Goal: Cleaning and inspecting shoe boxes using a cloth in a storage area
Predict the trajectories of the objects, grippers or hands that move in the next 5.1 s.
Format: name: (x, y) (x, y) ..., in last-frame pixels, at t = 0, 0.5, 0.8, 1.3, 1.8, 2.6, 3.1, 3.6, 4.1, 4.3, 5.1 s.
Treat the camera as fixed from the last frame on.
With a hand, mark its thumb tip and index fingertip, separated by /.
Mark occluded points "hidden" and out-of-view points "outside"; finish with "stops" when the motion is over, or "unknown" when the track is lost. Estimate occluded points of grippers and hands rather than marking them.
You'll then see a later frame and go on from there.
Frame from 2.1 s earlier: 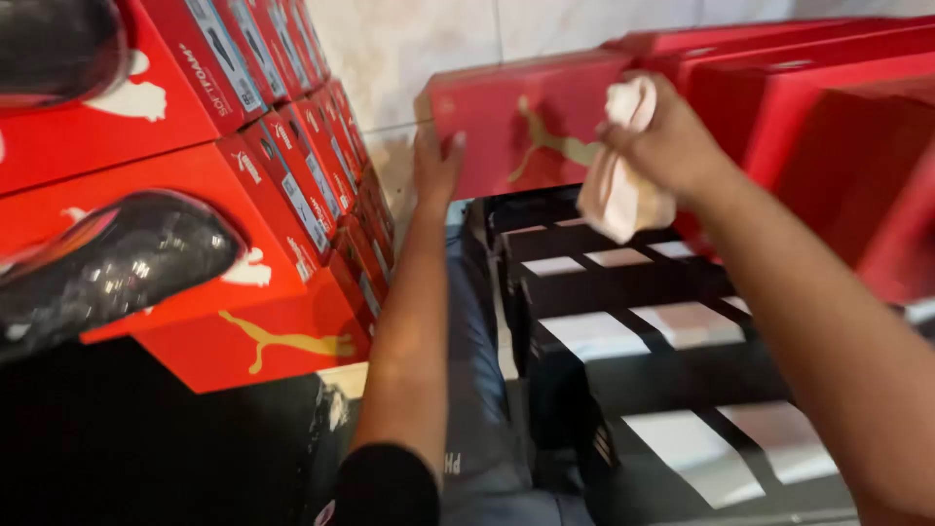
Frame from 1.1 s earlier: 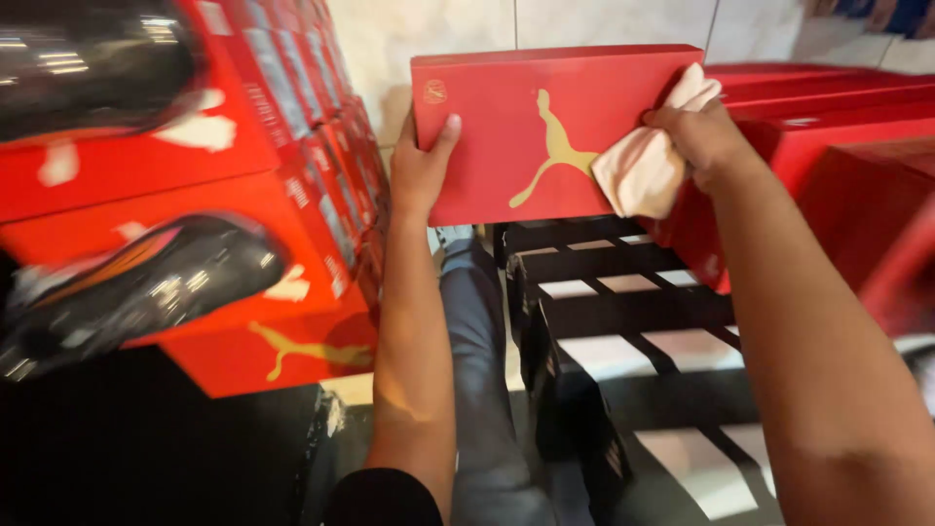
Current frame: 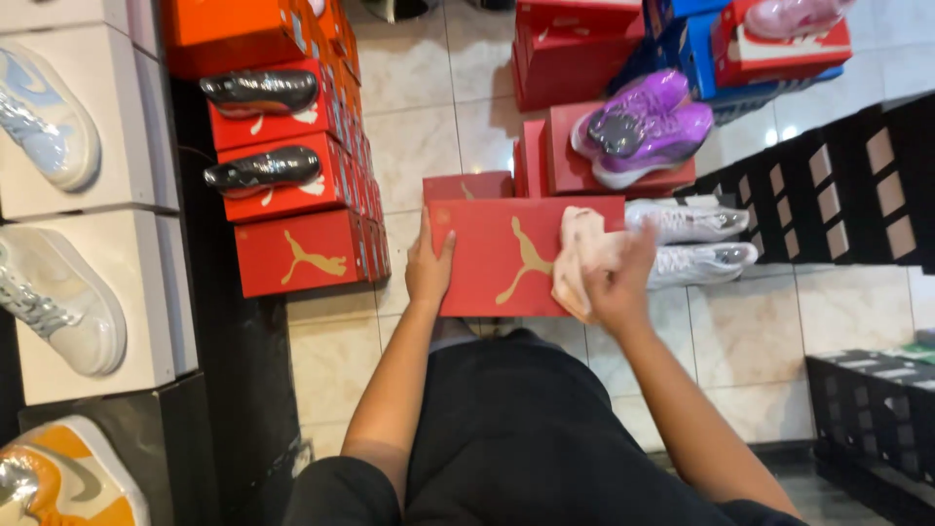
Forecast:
red Puma shoe box: (526, 257) (511, 241) (515, 246) (512, 240) (524, 244) (519, 237) (520, 237) (522, 239) (529, 233) stops
pale peach cloth: (581, 260) (460, 248) (517, 191) (521, 192) (479, 262) (493, 242) (503, 256) (610, 215) (579, 305) (472, 307) (434, 320)
left hand: (451, 236)/(426, 210) (428, 226)/(419, 200) (444, 231)/(430, 206) (434, 227)/(418, 199) (434, 222)/(421, 196) (431, 216)/(424, 192) (432, 215)/(421, 192) (435, 213)/(426, 190) (441, 215)/(427, 191) (438, 215)/(424, 192) (435, 207)/(413, 179)
right hand: (587, 266)/(637, 221) (450, 284)/(443, 244) (499, 182)/(511, 181) (514, 175)/(518, 184) (493, 294)/(464, 268) (503, 281)/(481, 245) (498, 296)/(490, 256) (595, 192)/(610, 177) (594, 305)/(575, 293) (509, 297)/(495, 277) (447, 313)/(431, 309)

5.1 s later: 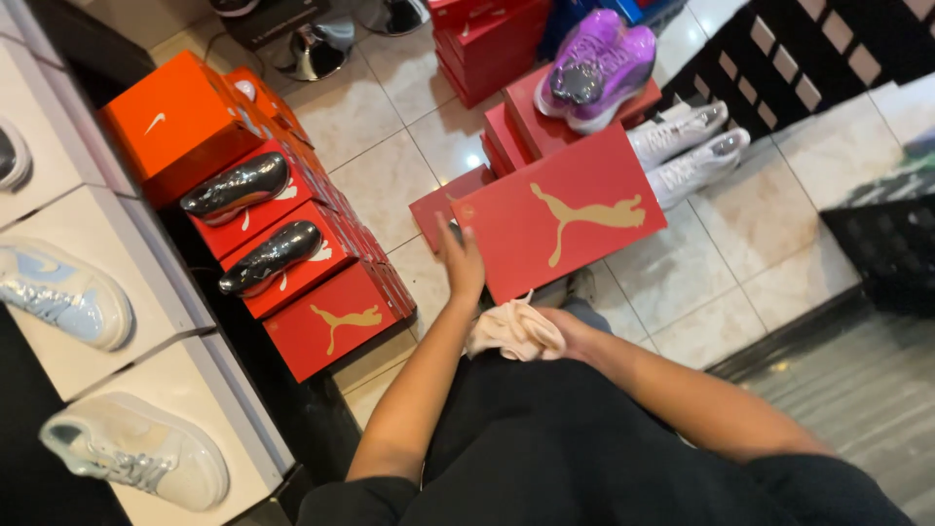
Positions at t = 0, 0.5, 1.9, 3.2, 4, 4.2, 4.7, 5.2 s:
red Puma shoe box: (558, 213) (552, 218) (577, 212) (580, 257) (587, 270) (591, 268) (589, 265) (579, 241)
pale peach cloth: (514, 330) (456, 276) (483, 263) (567, 316) (632, 311) (614, 259) (623, 262) (779, 203)
left hand: (471, 230)/(440, 214) (455, 275)/(444, 272) (475, 258)/(482, 233) (515, 349)/(511, 332) (520, 357)/(520, 343) (529, 354)/(525, 341) (523, 355)/(520, 343) (493, 346)/(492, 310)
right hand: (523, 318)/(507, 321) (610, 193)/(647, 139) (734, 171)/(700, 160) (563, 352)/(540, 329) (639, 332)/(615, 327) (585, 278)/(558, 263) (628, 283)/(590, 273) (804, 173)/(759, 182)

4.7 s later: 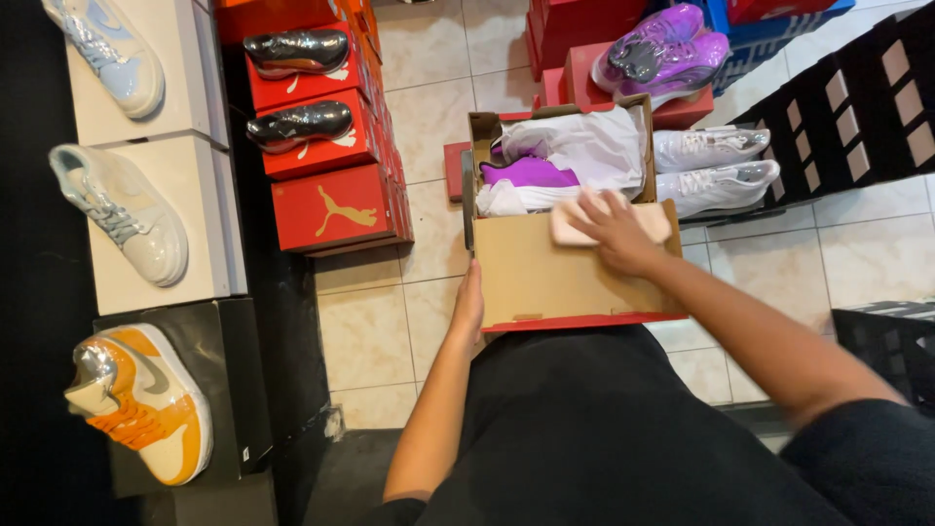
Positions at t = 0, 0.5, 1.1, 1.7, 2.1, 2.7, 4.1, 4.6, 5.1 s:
red Puma shoe box: (570, 215) (568, 178) (549, 173) (435, 173) (345, 206) (308, 208) (322, 198) stops
red Puma shoe box: (456, 169) (456, 169) (456, 169) (456, 169) (456, 169) (456, 169) (480, 131) (496, 159) (503, 160)
pale peach cloth: (602, 222) (744, 160) (654, 179) (517, 162) (395, 190) (367, 187) (512, 44) (521, 138) (528, 163)
left hand: (473, 261)/(479, 260) (443, 222)/(459, 203) (485, 153)/(473, 164) (341, 152)/(347, 165) (259, 200)/(278, 217) (242, 205)/(243, 222) (448, 135)/(443, 128) (454, 153)/(451, 156) (460, 135)/(451, 146)
right hand: (600, 246)/(567, 220) (777, 136)/(733, 135) (629, 155)/(628, 147) (481, 160)/(499, 140) (367, 184)/(390, 172) (339, 188)/(363, 178) (508, 56)/(511, 43) (515, 130)/(522, 138) (525, 150)/(525, 155)

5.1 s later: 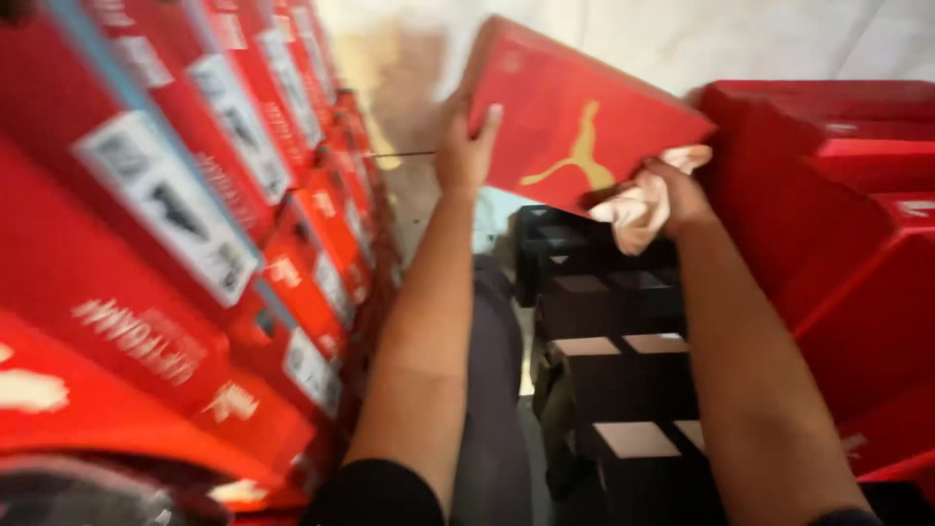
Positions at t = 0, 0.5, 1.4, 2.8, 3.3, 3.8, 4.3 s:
red Puma shoe box: (581, 124) (583, 90) outside outside outside outside outside
pale peach cloth: (646, 200) (728, 272) outside outside outside outside outside
left hand: (502, 110)/(471, 104) (455, 83)/(388, 35) outside outside outside outside outside
right hand: (649, 158)/(642, 165) (745, 214)/(727, 208) outside outside outside outside outside

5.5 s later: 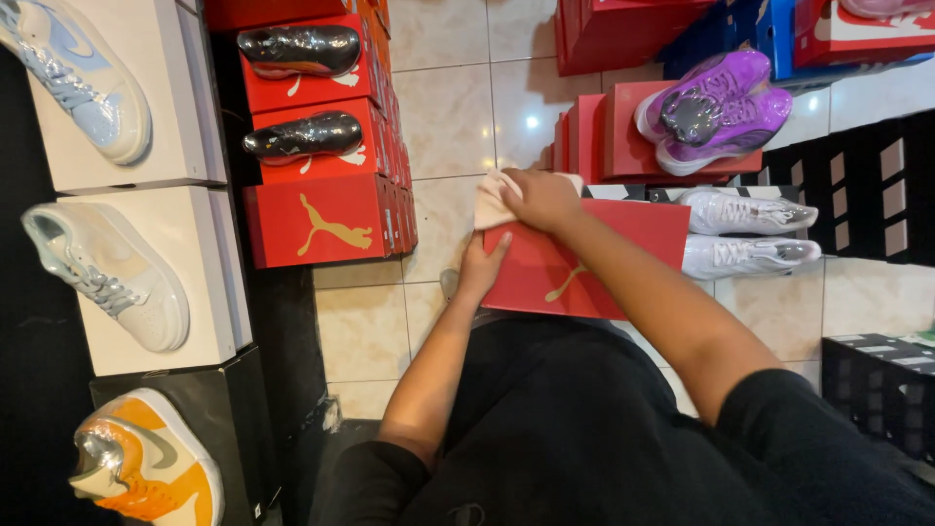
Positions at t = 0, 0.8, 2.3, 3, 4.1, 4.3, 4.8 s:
pale peach cloth: (500, 199) (561, 277) (518, 325) (478, 271) (584, 191) (667, 196) (458, 233)
left hand: (510, 235)/(489, 219) (509, 231)/(487, 211) (492, 227)/(469, 200) (482, 254)/(489, 240) (600, 184)/(578, 173) (678, 186)/(666, 187) (462, 235)/(452, 221)
right hand: (504, 191)/(503, 174) (541, 313)/(531, 272) (523, 319)/(520, 320) (611, 279)/(649, 215) (605, 279)/(642, 219) stops

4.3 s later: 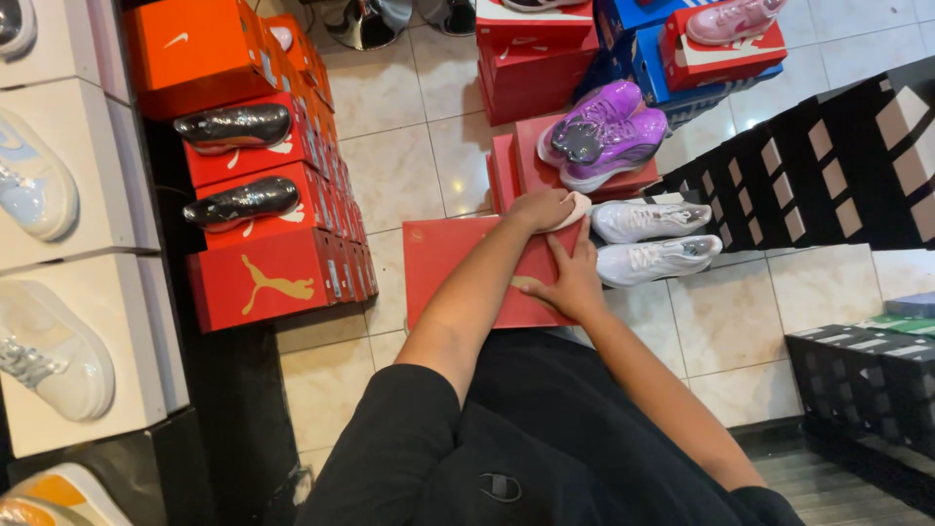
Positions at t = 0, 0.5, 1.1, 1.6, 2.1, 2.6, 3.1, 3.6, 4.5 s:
red Puma shoe box: (497, 272) (493, 275) (491, 341) (488, 363) (491, 345) (497, 343) (498, 296) (500, 269) (321, 262)
pale peach cloth: (570, 210) (385, 268) (383, 366) (504, 409) (430, 431) (432, 426) (665, 473) (616, 308) (415, 283)
left hand: (574, 200)/(569, 203) (387, 269)/(378, 258) (370, 377)/(368, 355) (425, 422)/(431, 407) (391, 399)/(393, 371) (398, 392)/(399, 365) (373, 341)/(398, 322) (418, 276)/(405, 282) (260, 293)/(262, 294)
right hand: (520, 287)/(545, 233) (516, 289)/(539, 229) (600, 366)/(589, 347) (507, 418)/(500, 382) (452, 465)/(419, 435) (448, 461)/(423, 435) (672, 429)/(706, 485) (571, 278)/(574, 267) (378, 267)/(385, 251)

